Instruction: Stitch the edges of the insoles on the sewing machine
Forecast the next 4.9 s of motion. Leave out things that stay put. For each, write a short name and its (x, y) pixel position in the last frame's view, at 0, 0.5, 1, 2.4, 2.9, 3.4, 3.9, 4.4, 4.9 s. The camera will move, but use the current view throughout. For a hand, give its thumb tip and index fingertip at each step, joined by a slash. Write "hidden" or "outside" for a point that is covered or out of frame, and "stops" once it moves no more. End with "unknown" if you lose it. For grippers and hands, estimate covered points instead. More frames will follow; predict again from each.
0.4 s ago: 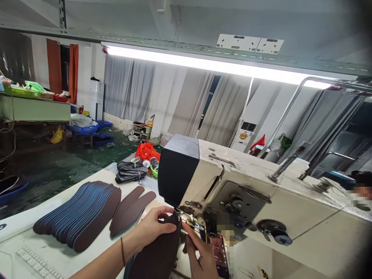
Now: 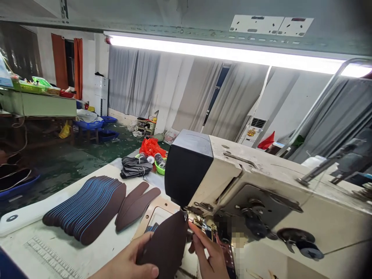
brown insole with blue edge: (166, 246) (168, 239) (171, 231) (162, 207) (155, 221) (171, 252) (173, 247) (170, 229) (176, 216)
left hand: (157, 275)/(162, 237) (165, 262)/(172, 233) (175, 236)/(174, 220) (182, 219)/(175, 216) unknown

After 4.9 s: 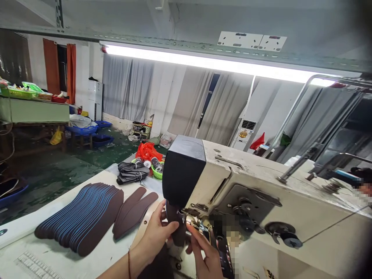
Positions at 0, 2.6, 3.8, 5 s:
brown insole with blue edge: (175, 219) (139, 208) stops
brown insole with blue edge: hidden (162, 256) (168, 238) (176, 223)
left hand: (179, 222)/(171, 203) (174, 227)/(173, 222) (168, 253)/(171, 230) (175, 236)/(177, 218)

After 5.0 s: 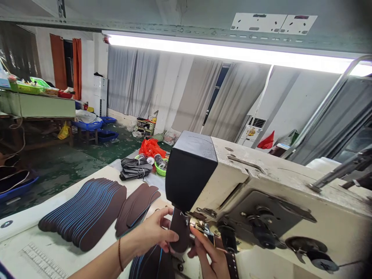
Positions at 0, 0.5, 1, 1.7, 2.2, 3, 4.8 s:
brown insole with blue edge: (179, 225) (161, 204) (153, 226) (173, 250) (172, 239) (177, 215) (137, 210)
left hand: (177, 239)/(180, 219) (184, 223)/(178, 221) (175, 223)/(175, 215) (175, 277)/(174, 233) (174, 247)/(175, 213) (186, 215)/(178, 202) (186, 253)/(178, 233)
right hand: (197, 241)/(191, 228) (197, 241)/(190, 227) (197, 242)/(190, 227) (196, 240)/(189, 227) (196, 240)/(190, 227) (196, 240)/(189, 227) outside/(188, 274)

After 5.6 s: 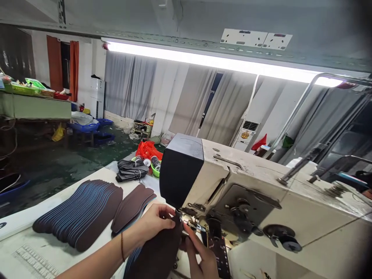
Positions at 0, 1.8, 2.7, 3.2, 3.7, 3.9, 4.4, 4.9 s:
brown insole with blue edge: (160, 250) (168, 223) (174, 220) (153, 203) (149, 227) (148, 242) (171, 247) (167, 236)
left hand: (174, 225)/(177, 217) (173, 236)/(174, 216) (171, 234)/(173, 217) (177, 219)/(172, 215) (168, 216)/(167, 209) (166, 237)/(169, 225) (171, 258)/(172, 233) (167, 241)/(169, 212)

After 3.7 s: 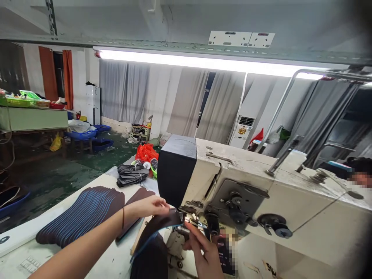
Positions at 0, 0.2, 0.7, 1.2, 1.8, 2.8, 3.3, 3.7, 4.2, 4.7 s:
brown insole with blue edge: (150, 229) (149, 244) (172, 248) (168, 238) (174, 220) (166, 203) (138, 209) (138, 213) stops
brown insole with blue edge: hidden hidden hidden hidden hidden hidden hidden (168, 262) (164, 254) (165, 246)
left hand: (169, 217)/(167, 210) (168, 237)/(170, 225) (174, 258)/(174, 233) (170, 241)/(170, 214) (177, 219)/(170, 202) (177, 202)/(174, 194) (133, 219)/(131, 210) (176, 246)/(175, 230) (175, 231)/(177, 216) (177, 230)/(182, 218)

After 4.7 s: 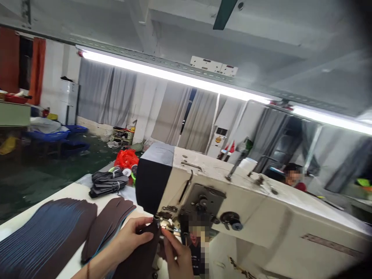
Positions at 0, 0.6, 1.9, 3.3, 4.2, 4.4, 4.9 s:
brown insole with blue edge: (141, 254) (147, 248) (149, 242) (143, 253) (140, 252) (141, 246) (147, 239)

